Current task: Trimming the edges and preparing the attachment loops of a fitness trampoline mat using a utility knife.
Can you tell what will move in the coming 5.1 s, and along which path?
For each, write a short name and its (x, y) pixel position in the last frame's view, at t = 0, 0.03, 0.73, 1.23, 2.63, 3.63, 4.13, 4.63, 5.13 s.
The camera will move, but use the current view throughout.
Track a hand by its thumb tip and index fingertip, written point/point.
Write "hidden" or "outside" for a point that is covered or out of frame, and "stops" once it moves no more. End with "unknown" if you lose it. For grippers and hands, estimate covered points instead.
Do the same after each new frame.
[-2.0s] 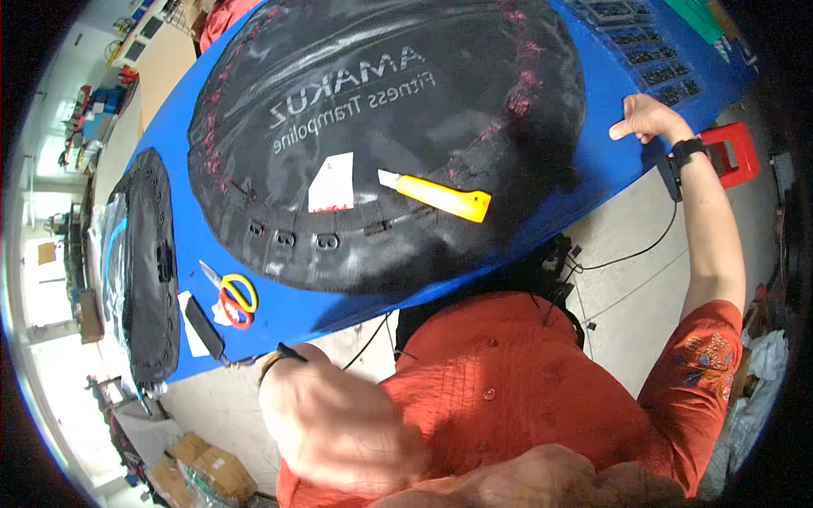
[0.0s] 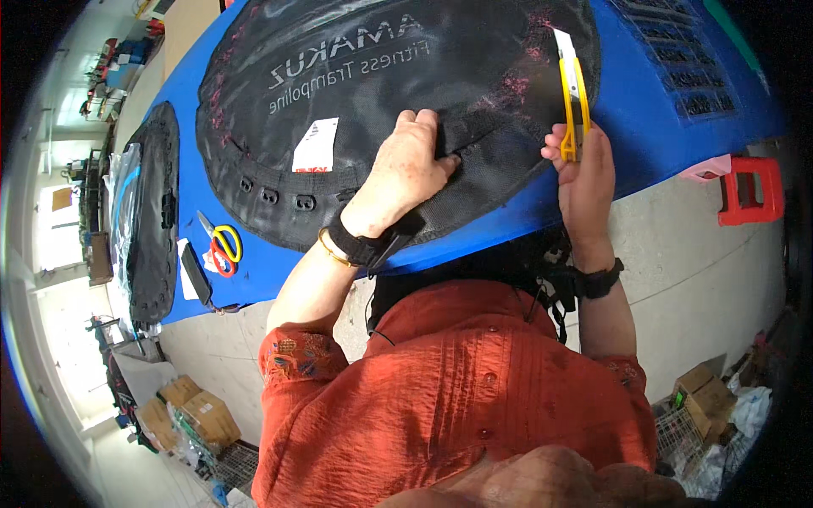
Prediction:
yellow utility knife: (573, 97) (575, 97) (556, 98) (515, 107) (436, 164) (418, 191) (427, 196) (397, 176) (397, 176)
left hand: (447, 156)/(430, 114) (441, 153)/(426, 112) (284, 183)/(290, 179) (317, 193)/(280, 172) (410, 162)/(395, 158) stops
right hand: (592, 130)/(571, 115) (594, 131)/(572, 115) (584, 131)/(572, 115) (552, 135)/(553, 121) (489, 187)/(485, 141) (476, 214)/(460, 171) (485, 218)/(472, 176) (466, 192)/(449, 151) (467, 192)/(450, 151)

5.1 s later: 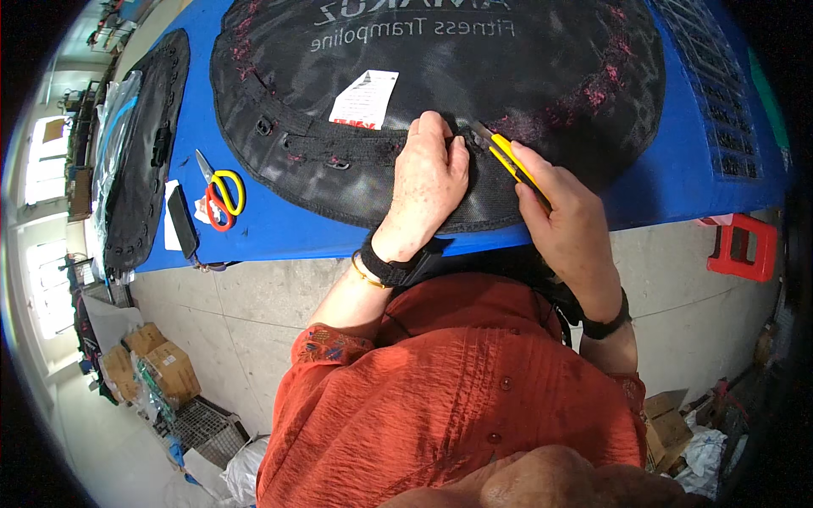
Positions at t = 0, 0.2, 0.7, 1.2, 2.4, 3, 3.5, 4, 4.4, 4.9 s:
yellow utility knife: (513, 163) (514, 172) (521, 186) (518, 173) (534, 181) (533, 159) (554, 169) (549, 169) (543, 168) (549, 177)
right hand: (524, 188)/(520, 144) (527, 199)/(521, 154) (532, 215)/(529, 170) (527, 196)/(523, 151) (543, 197)/(549, 159) (520, 163)/(527, 141) (520, 159)/(519, 144) (518, 152)/(514, 135) (510, 151)/(509, 133) (516, 165)/(515, 149)

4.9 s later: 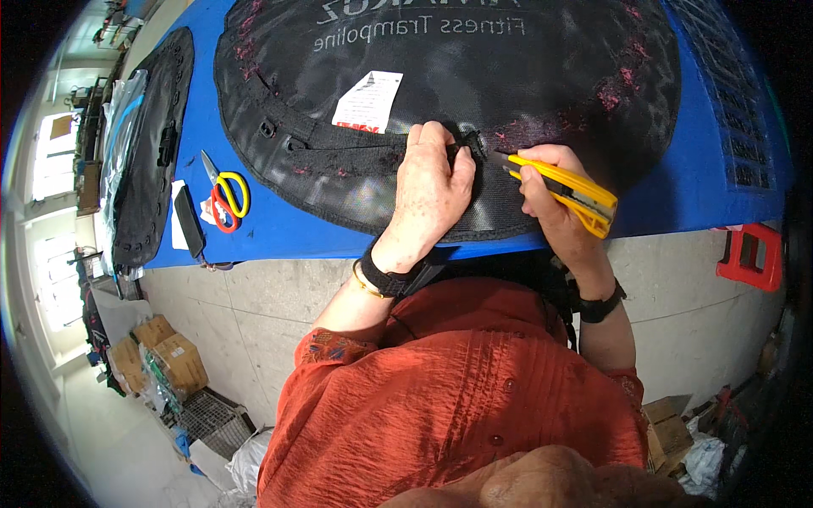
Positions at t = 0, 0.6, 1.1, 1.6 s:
yellow utility knife: (560, 187) (556, 170) (553, 187) (557, 171)
right hand: (526, 173)/(526, 156) (521, 153)/(517, 133) (517, 171)/(520, 154) (519, 155)/(519, 133)

